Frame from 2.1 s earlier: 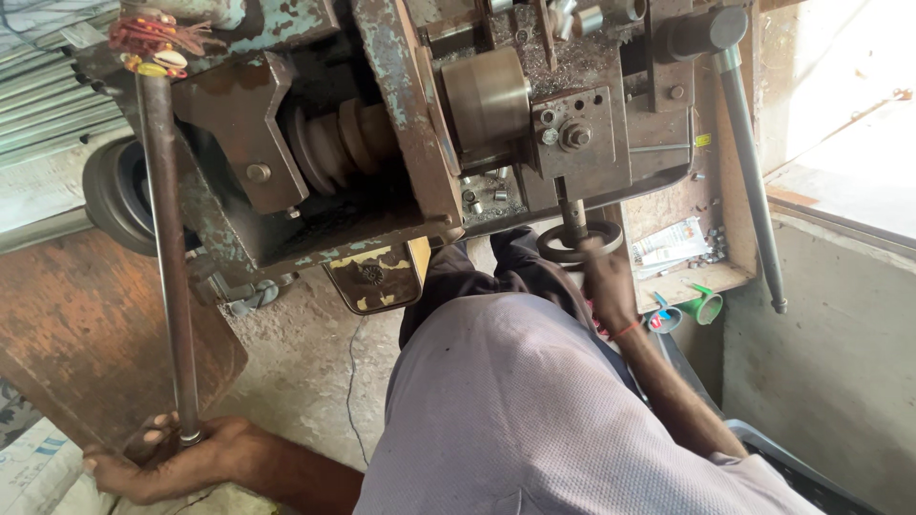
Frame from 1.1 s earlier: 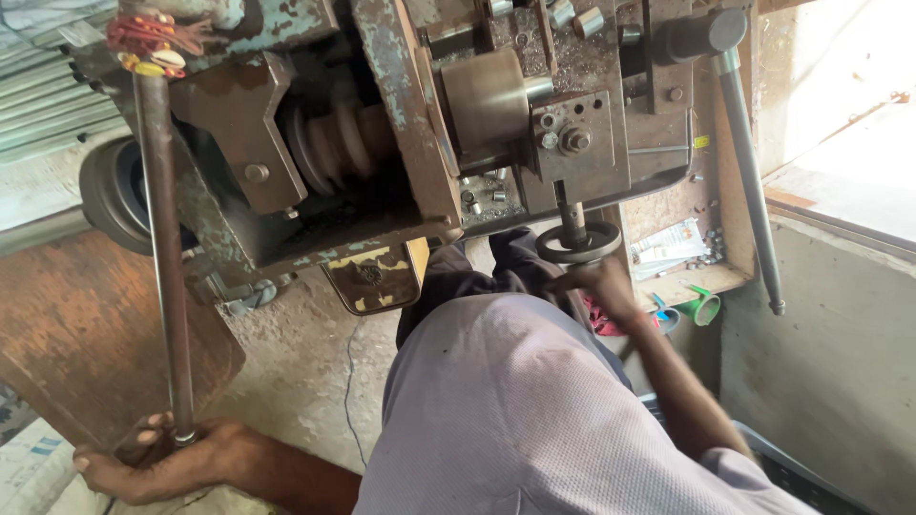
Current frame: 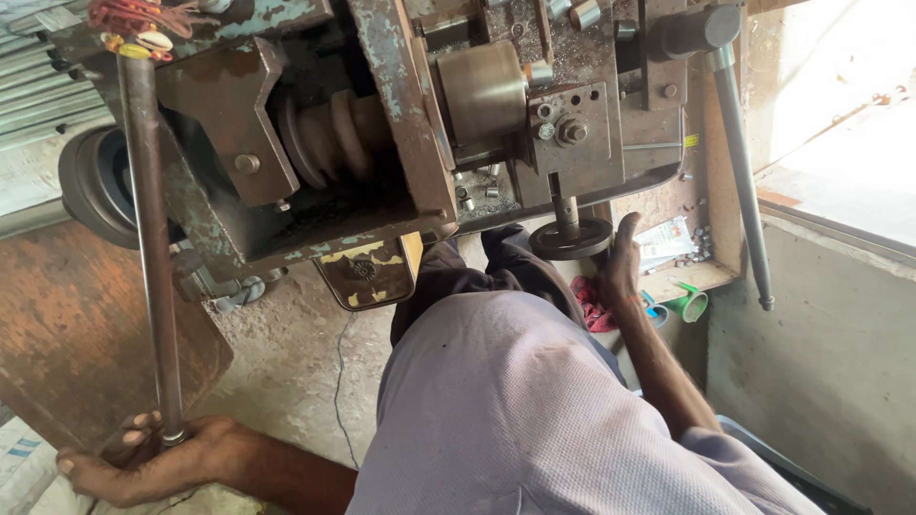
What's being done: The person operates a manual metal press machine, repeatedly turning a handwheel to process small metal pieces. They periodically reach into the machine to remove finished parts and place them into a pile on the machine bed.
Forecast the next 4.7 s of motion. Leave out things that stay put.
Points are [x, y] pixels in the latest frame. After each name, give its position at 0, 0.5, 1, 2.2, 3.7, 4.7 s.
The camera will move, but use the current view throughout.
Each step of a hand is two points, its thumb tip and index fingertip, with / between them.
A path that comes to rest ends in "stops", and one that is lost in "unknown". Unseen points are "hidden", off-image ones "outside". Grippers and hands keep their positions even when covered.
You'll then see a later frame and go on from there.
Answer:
left hand: [73, 471]/[86, 438] [106, 470]/[78, 444] [70, 471]/[86, 444] [81, 470]/[103, 439] stops
right hand: [628, 220]/[583, 237] [597, 257]/[582, 266] [545, 259]/[540, 251] [640, 216]/[591, 232] [575, 242]/[568, 236] [640, 213]/[592, 237]

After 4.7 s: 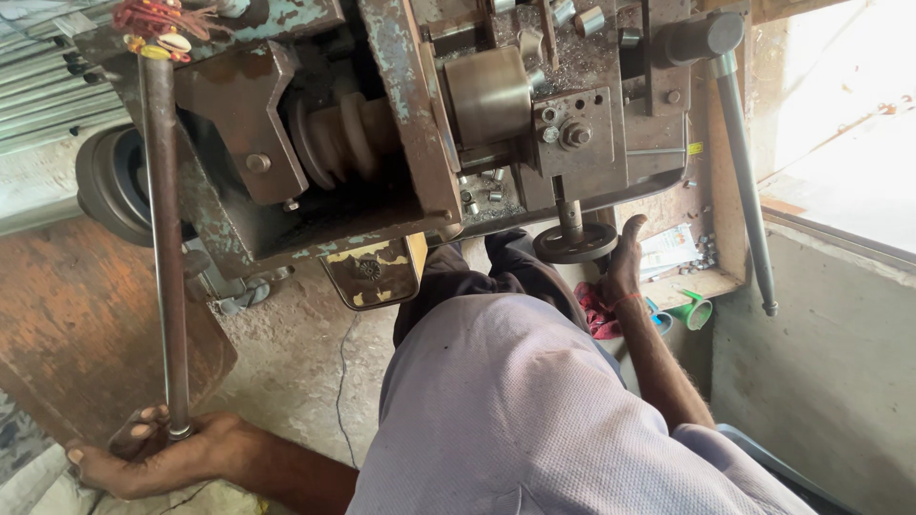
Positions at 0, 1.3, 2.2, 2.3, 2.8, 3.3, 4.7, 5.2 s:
black metal handwheel: [575, 242] [542, 220] [557, 221] [557, 222] [564, 235] stops
long steel lever with red thread: [167, 249] [202, 230] [253, 247] [244, 263] [226, 214] [235, 215] [197, 222] [175, 249]
bunch of small shiny metal sleeves: [577, 17] [577, 17] [577, 17] [577, 17] [577, 17] [549, 2] hidden [622, 199]
left hand: [86, 464]/[103, 434] [239, 388]/[232, 379] [315, 357]/[295, 349] [317, 370]/[305, 363] [323, 358]/[307, 334] [324, 354]/[314, 337] [302, 362]/[291, 342] [284, 367]/[275, 348]
right hand: [641, 217]/[593, 241] [545, 222]/[524, 214] [558, 227]/[547, 225] [569, 233]/[561, 231] [623, 98]/[633, 91] outside [618, 146]/[618, 140] [618, 196]/[625, 184]

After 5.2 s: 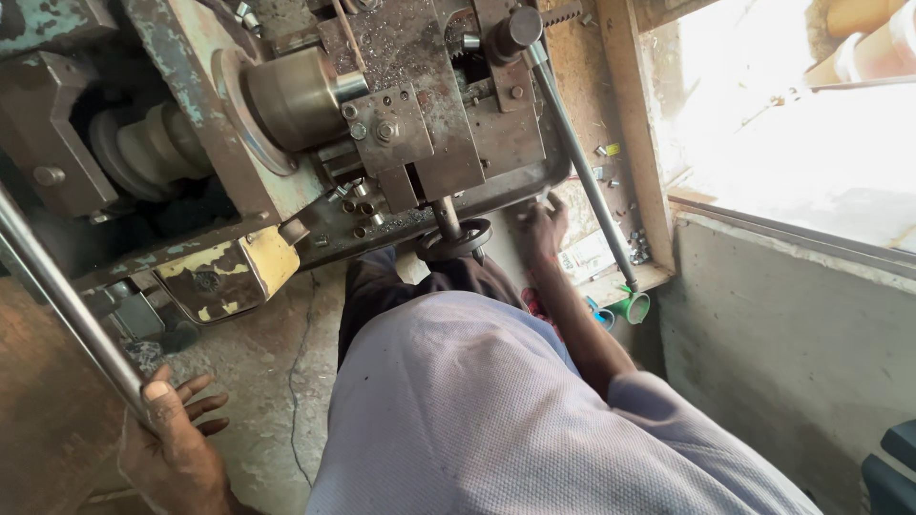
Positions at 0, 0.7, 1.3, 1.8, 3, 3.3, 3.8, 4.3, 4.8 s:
black metal handwheel: [454, 239] [454, 239] [454, 239] [454, 239] [456, 227] [446, 224] [447, 216] [458, 223] [455, 225]
long steel lever with red thread: [43, 279] [48, 252] [78, 254] [55, 261] [28, 288] [18, 295] [14, 271] outside [2, 268]
left hand: [157, 381]/[166, 369] [169, 374]/[173, 365] [150, 401]/[144, 393] [1, 505]/[28, 462] outside outside outside outside outside
right hand: [539, 201]/[546, 189] [522, 175]/[521, 167] [478, 69]/[481, 51] [520, 244]/[524, 230] [499, 263]/[488, 261] [448, 268]/[449, 265] [523, 208]/[497, 235] [532, 202]/[501, 233] [464, 253]/[469, 265]

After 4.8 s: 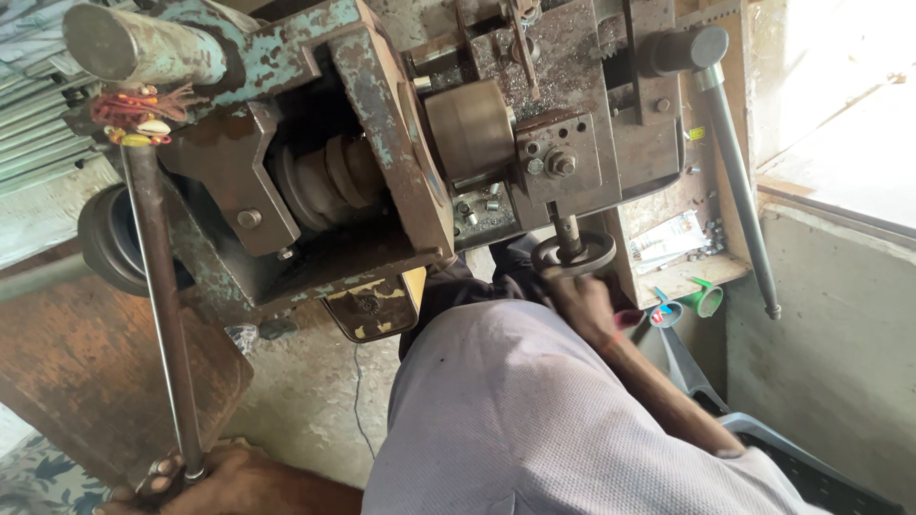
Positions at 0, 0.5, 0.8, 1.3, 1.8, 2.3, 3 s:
left hand: [152, 493]/[104, 507] [161, 498]/outside [175, 480]/[118, 510] [152, 493]/outside [104, 507]/[104, 497] [99, 510]/[123, 481] [136, 507]/[125, 490]
right hand: [560, 266]/[558, 274] [543, 281]/[542, 277] [552, 261]/[550, 257] [537, 277]/[538, 272] [574, 268]/[561, 280] [639, 230]/[594, 241] [540, 265]/[538, 267]

